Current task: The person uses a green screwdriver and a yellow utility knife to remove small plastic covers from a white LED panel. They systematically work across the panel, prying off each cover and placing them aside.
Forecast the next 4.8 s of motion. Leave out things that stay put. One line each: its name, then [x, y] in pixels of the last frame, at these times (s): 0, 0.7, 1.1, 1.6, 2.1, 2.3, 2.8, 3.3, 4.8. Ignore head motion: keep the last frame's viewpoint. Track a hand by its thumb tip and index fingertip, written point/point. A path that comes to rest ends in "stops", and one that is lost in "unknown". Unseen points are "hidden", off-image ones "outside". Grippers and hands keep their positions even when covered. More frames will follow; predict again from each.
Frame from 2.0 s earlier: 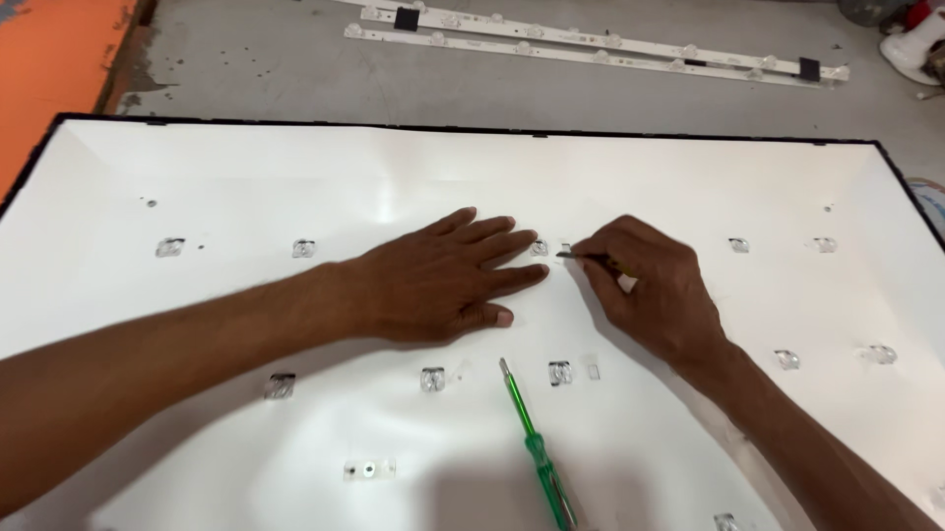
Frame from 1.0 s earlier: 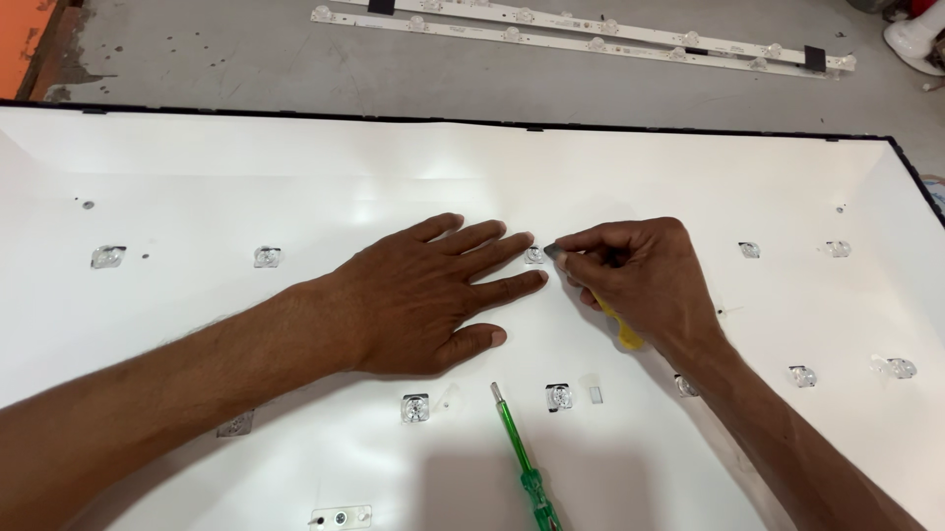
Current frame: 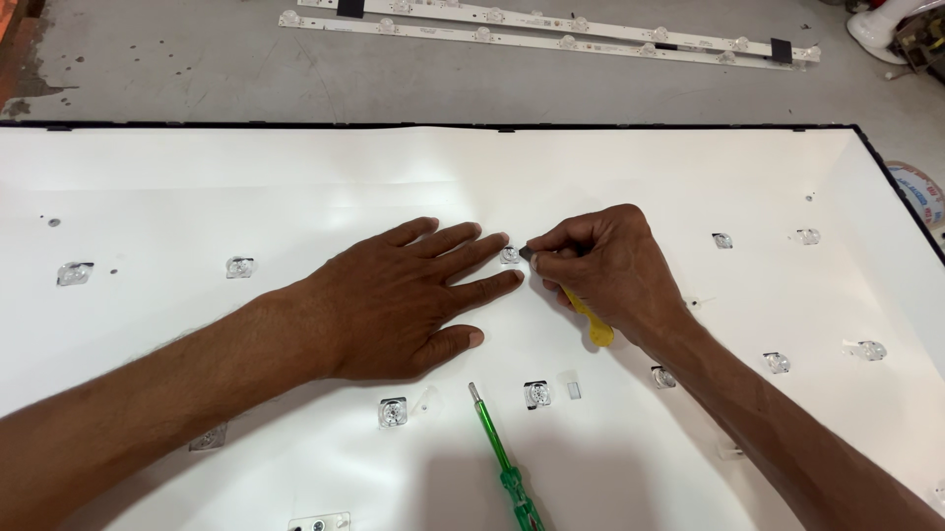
yellow utility knife: [573, 299] [575, 294] [574, 296] [576, 296] [586, 302] [574, 291] [541, 263] [521, 278] [512, 274]
left hand: [481, 336]/[521, 276] [480, 335]/[519, 277] [481, 334]/[520, 275] [479, 338]/[520, 277] [472, 355]/[514, 283] [458, 366]/[503, 289] [459, 366]/[502, 293] stops
right hand: [541, 263]/[532, 260] [542, 257]/[536, 260] [544, 260]/[536, 260] [544, 260]/[535, 264] [548, 264]/[538, 261] [540, 285]/[534, 266] [543, 269]/[545, 268] [535, 289]/[531, 281] [527, 281]/[527, 282]

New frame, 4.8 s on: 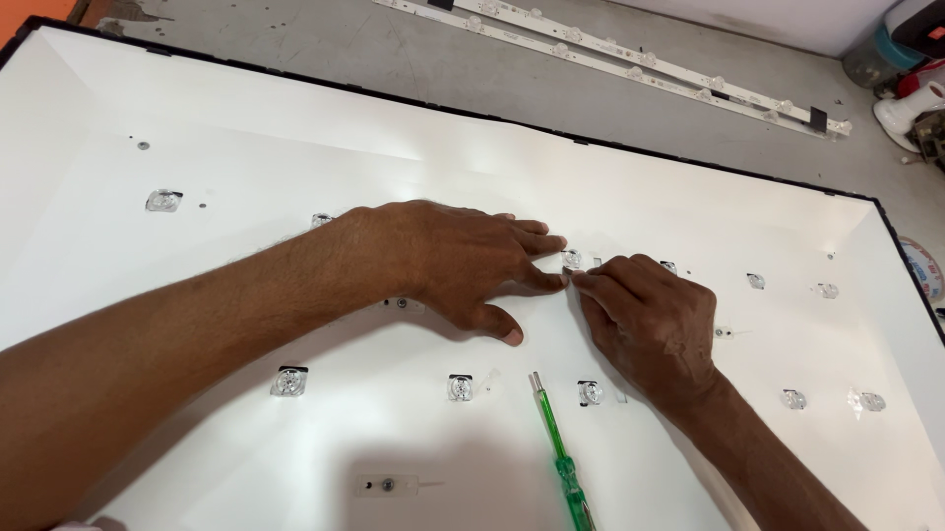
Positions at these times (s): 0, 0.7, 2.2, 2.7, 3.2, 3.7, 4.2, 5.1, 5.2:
yellow utility knife: [570, 274] [599, 245] [629, 296] [605, 296] [610, 298] [610, 300] [611, 304] stops
right hand: [582, 283]/[584, 283] [618, 246]/[611, 242] [597, 257]/[591, 256] [604, 262]/[598, 266] [603, 263]/[598, 270] stops

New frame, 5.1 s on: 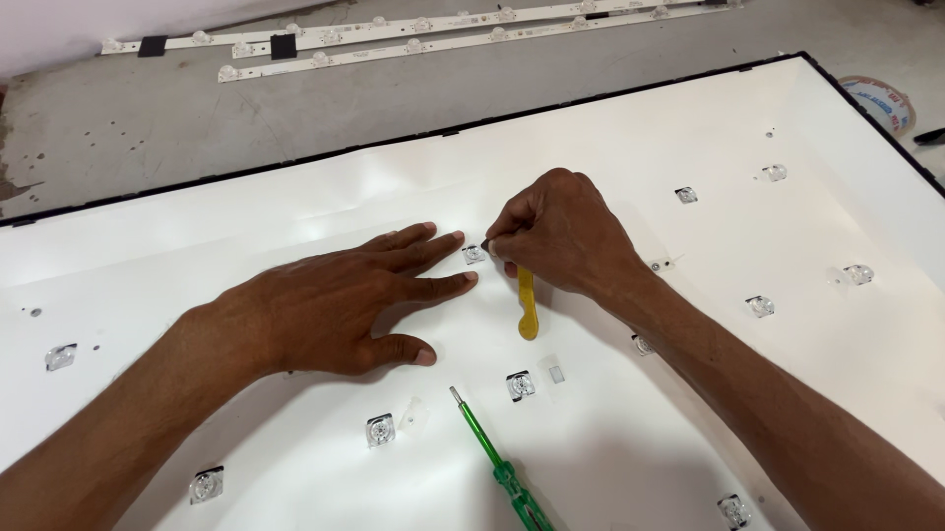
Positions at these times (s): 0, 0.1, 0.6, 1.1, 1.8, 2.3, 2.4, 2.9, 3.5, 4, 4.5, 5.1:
yellow utility knife: [524, 286] [526, 287] [528, 293] [695, 213] [696, 382] [700, 401] [700, 401] [697, 388] [631, 349] [663, 327] [676, 355] [679, 356]
left hand: [433, 363]/[467, 284] [436, 364]/[467, 284] [436, 360]/[469, 282] [440, 349]/[477, 267] [571, 475]/[598, 381] [572, 469]/[589, 385] [572, 468]/[605, 386] [565, 456]/[597, 394] [565, 462]/[590, 382] [557, 465]/[585, 370] [544, 438]/[583, 364] [540, 454]/[526, 416]
right hand: [501, 247]/[500, 255] [502, 246]/[501, 257] [511, 259]/[508, 266] [678, 157]/[653, 160] [659, 342]/[653, 345] [646, 352]/[637, 353] [648, 354]/[642, 354] [659, 346]/[646, 337] [650, 342]/[636, 336] [685, 328]/[656, 314] [661, 355]/[657, 344] [653, 346]/[649, 329]

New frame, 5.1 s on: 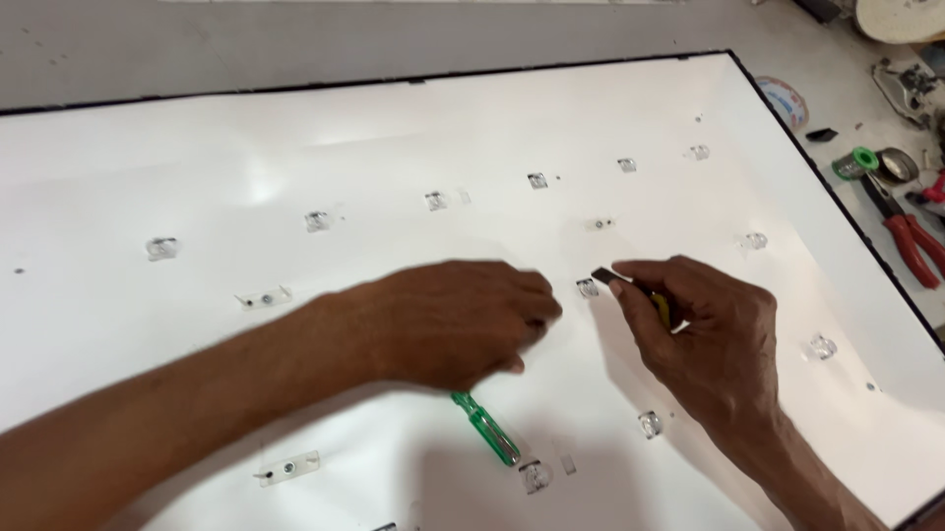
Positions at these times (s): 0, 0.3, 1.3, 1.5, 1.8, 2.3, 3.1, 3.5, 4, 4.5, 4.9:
yellow utility knife: [644, 295] [657, 300] [639, 304] [644, 306] [636, 311] [623, 321] [585, 304] [585, 303] [581, 298] [589, 302] [630, 296]
left hand: [515, 382]/[498, 350] [528, 387]/[554, 334] [536, 380]/[563, 321] [536, 371]/[566, 301] [535, 364]/[569, 296] [536, 361]/[569, 298] [531, 360]/[573, 301] [530, 360]/[568, 299] [531, 361]/[567, 298] [532, 362]/[576, 298] [526, 360]/[582, 306]
right hand: [622, 286]/[620, 271] [628, 288]/[627, 274] [614, 302]/[616, 292] [621, 303]/[621, 291] [614, 303]/[614, 292] [604, 313]/[605, 297] [596, 332]/[588, 312] [600, 325]/[594, 314] [591, 321]/[590, 309] [617, 323]/[602, 306] [657, 296]/[648, 291]

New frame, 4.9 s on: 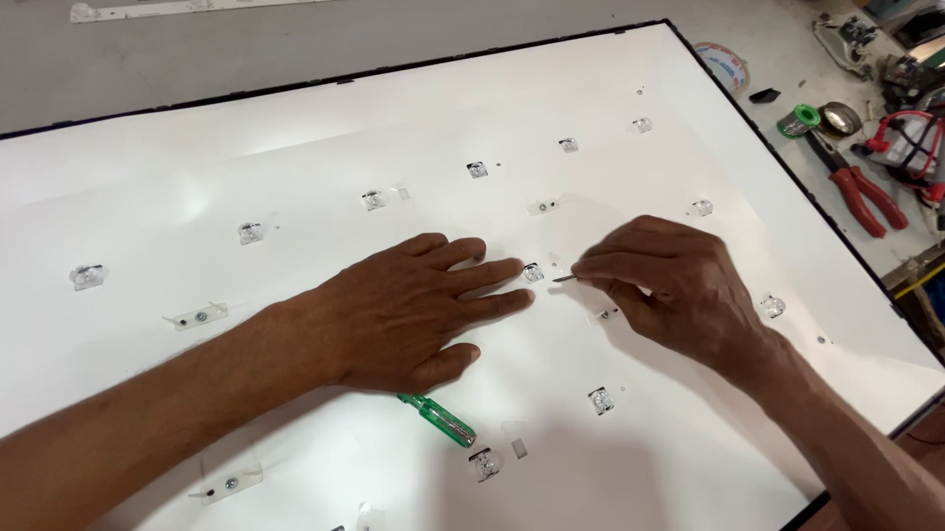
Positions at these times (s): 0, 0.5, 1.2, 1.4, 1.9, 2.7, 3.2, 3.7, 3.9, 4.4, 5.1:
yellow utility knife: [569, 279] [555, 287] [556, 287] [556, 284] [557, 284] [554, 286] [551, 286] stops
right hand: [595, 276]/[584, 272] [572, 298]/[569, 286] [566, 295]/[568, 283] [569, 293]/[570, 281] [565, 293]/[568, 281] [565, 293]/[574, 286] [566, 296]/[566, 283] [562, 299]/[560, 283] [563, 298]/[561, 282] [574, 295]/[559, 280] [573, 291]/[558, 276]

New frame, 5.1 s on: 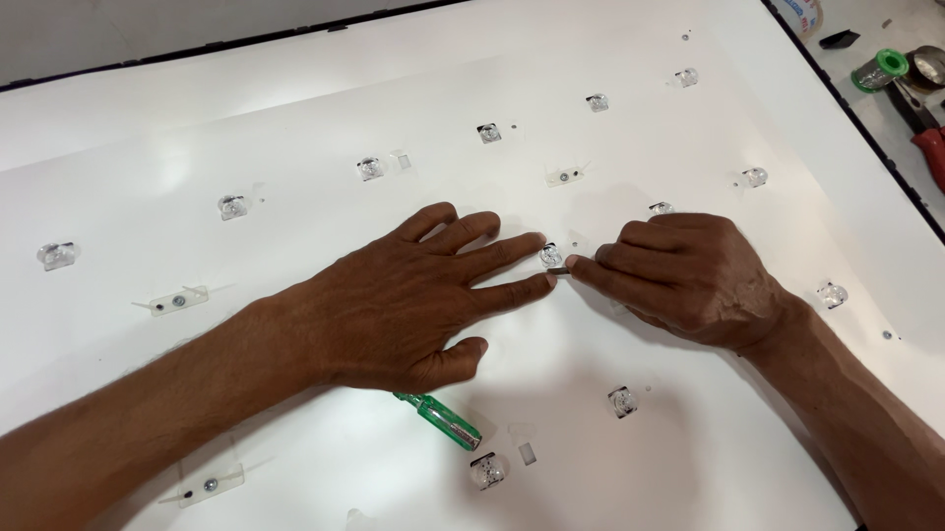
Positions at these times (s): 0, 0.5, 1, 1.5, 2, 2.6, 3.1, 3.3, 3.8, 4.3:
yellow utility knife: [561, 271] [555, 270] [559, 270] [564, 268] [564, 267] [567, 267] [600, 222] [620, 255] [612, 266] [609, 269]
right hand: [593, 278]/[576, 261] [593, 276]/[570, 255] [598, 280]/[571, 255] [599, 275]/[580, 257] [594, 272]/[583, 258] [583, 270]/[593, 265] [619, 224]/[605, 215] [598, 254]/[583, 243] [591, 265]/[578, 250] [589, 265]/[577, 252]

